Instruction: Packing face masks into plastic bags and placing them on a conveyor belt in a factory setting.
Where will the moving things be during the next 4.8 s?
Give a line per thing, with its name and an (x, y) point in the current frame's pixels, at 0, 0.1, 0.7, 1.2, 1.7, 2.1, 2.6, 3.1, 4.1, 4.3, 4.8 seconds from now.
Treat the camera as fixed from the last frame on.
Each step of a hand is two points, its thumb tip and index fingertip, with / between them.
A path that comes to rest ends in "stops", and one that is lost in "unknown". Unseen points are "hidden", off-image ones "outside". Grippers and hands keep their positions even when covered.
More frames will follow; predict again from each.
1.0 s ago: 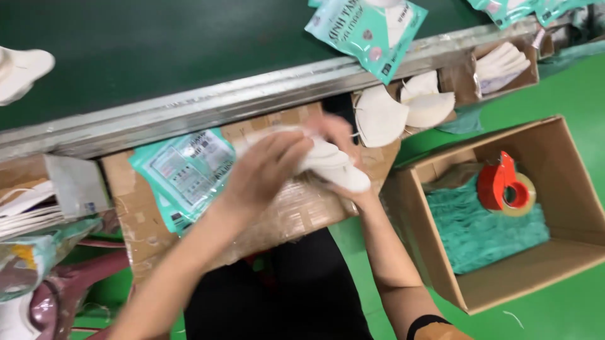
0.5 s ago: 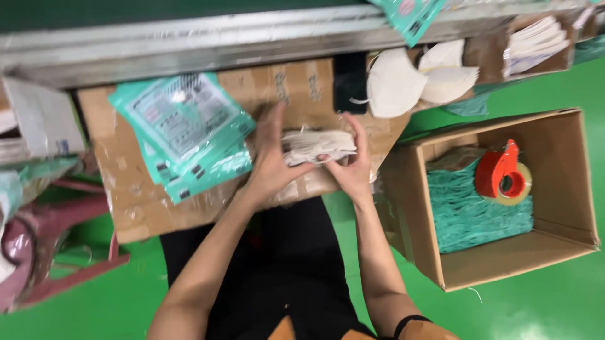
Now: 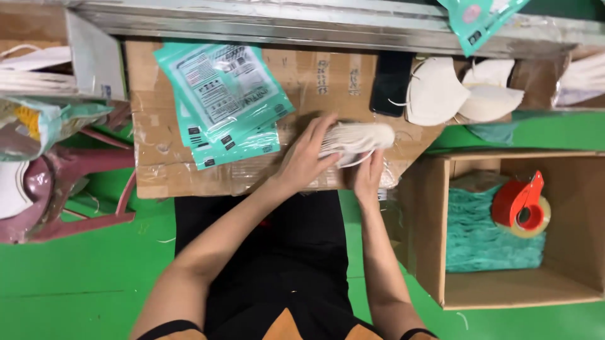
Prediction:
stack of white face masks: (357, 142) (357, 134) (279, 125) (297, 133) (282, 111) (301, 117) (313, 163) (310, 175) hidden hidden hidden
teal plastic mask bag: (223, 87) (223, 87) (223, 87) (273, 67) (226, 62) (301, 112) (313, 151) (310, 163) outside stops
stack of empty teal bags: (225, 113) (225, 113) (225, 113) (225, 113) (225, 113) (225, 113) (225, 113) (225, 113) (229, 98) (222, 98) (222, 100)
left hand: (334, 154)/(330, 114) (307, 144)/(305, 116) (259, 121)/(257, 109) (273, 141)/(259, 127) (269, 121)/(258, 109) (316, 166)/(321, 143) (282, 137)/(284, 126) (288, 144)/(287, 136) (193, 101)/(166, 81) (185, 93)/(160, 71) (197, 101)/(171, 75)
right hand: (361, 151)/(368, 129) (372, 140)/(376, 124) (291, 112)/(294, 105) (312, 117)/(318, 112) (300, 135)/(295, 125) (324, 136)/(334, 118) (361, 128)/(362, 122) (345, 136)/(346, 133) (272, 111)/(287, 82) (257, 134)/(276, 99) (261, 119)/(275, 84)

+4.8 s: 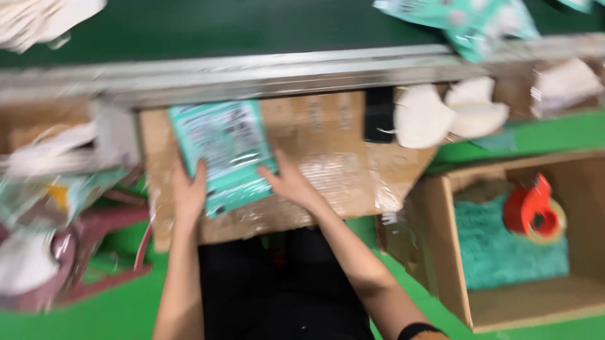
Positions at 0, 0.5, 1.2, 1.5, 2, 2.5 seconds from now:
teal plastic mask bag: (449, 17) outside outside hidden hidden hidden
filled teal mask packet: (506, 24) (543, 15) outside outside stops
left hand: (203, 161)/(179, 142) (189, 174)/(183, 162) (195, 172)/(190, 161) (192, 171)/(186, 160) (181, 176)/(179, 165) (234, 40)/outside
right hand: (261, 169)/(270, 136) (454, 43)/outside outside (467, 40)/(459, 32) (303, 148)/(296, 141) (302, 145)/(295, 140)

